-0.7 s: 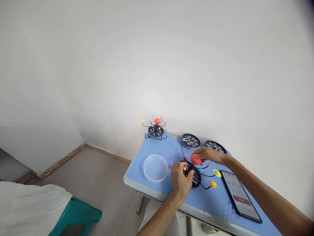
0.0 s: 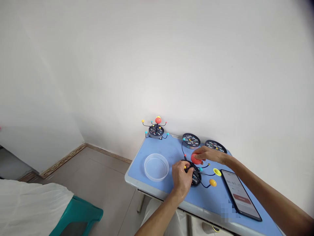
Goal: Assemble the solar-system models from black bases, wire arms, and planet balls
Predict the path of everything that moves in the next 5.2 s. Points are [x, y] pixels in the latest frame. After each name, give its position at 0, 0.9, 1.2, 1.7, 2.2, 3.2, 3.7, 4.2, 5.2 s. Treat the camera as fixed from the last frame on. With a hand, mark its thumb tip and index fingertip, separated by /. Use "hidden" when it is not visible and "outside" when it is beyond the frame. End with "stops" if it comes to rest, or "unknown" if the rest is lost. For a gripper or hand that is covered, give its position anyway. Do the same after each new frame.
left hand: [190, 168]/[192, 166] [188, 169]/[183, 156] [189, 169]/[186, 159] [189, 168]/[188, 163] [189, 168]/[188, 162] [181, 195]/[189, 193] unknown

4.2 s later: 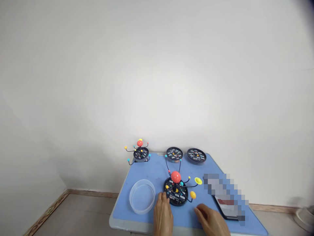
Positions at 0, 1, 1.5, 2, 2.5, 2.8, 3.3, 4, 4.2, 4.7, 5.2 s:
red sun ball: [176, 176] [176, 176] [184, 184] [158, 185] [142, 180] [141, 180] [154, 184] [157, 186] stops
black base with planet arms: [176, 192] [179, 196] [184, 201] [156, 203] [142, 197] [142, 197] [155, 202] [158, 202] stops
empty clear round container: [142, 196] [142, 196] [142, 196] [142, 196] hidden hidden hidden hidden hidden [158, 213] [158, 214]
left hand: [164, 198]/[167, 193] [165, 197]/[165, 191] [168, 205]/[166, 195] [139, 207]/[145, 202] [126, 202]/[133, 200] [127, 202]/[133, 201] [141, 207]/[145, 205] [145, 209]/[143, 200] [145, 209]/[144, 195] [149, 208]/[147, 195] [148, 208]/[147, 196]

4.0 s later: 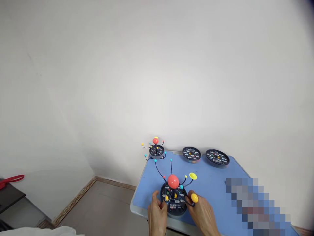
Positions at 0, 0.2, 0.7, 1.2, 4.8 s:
red sun ball: [173, 182] [173, 182] [172, 182] [172, 181] [187, 160]
black base with planet arms: [174, 197] [174, 198] [175, 198] [175, 197] [188, 174]
left hand: [161, 201]/[160, 193] [162, 202]/[160, 189] [165, 201]/[163, 190] [165, 201]/[163, 190] [195, 190]/[180, 165]
right hand: [190, 198]/[188, 204] [189, 197]/[185, 195] [190, 198]/[182, 191] [190, 198]/[182, 191] unknown

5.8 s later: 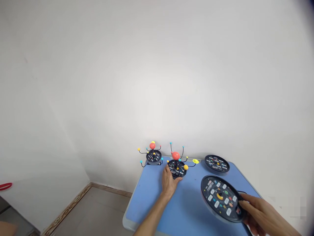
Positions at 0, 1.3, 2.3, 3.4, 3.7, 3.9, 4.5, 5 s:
black round printed base lid: [222, 198] [183, 202] [180, 202] [177, 207] [176, 207] [176, 206] [175, 203] [182, 198]
clear container of planet parts: [219, 209] [183, 213] [180, 215] hidden hidden hidden [176, 221] [178, 213]
left hand: [179, 178]/[168, 164] [174, 176]/[166, 163] [171, 203]/[162, 183] [173, 224]/[163, 192] [175, 221]/[163, 191] [175, 226]/[163, 192] [177, 235]/[162, 192] [178, 234]/[166, 193]
right hand: [235, 199]/[238, 208] [196, 206]/[194, 209] [191, 204]/[189, 211] [169, 230]/[177, 191] [168, 227]/[176, 194] [171, 227]/[177, 195] [173, 215]/[176, 193] [183, 202]/[180, 192]

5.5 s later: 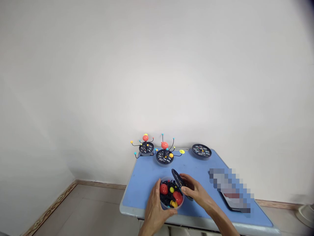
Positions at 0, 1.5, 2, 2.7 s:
black round printed base lid: [180, 182] [191, 177] [190, 179] [191, 184]
left hand: [171, 212]/[159, 180] [163, 165]/[164, 160] [162, 162]/[165, 161] [151, 159]/[149, 156]
right hand: [181, 186]/[176, 176] [187, 181]/[193, 173] [187, 185]/[193, 175] [182, 170]/[179, 168]

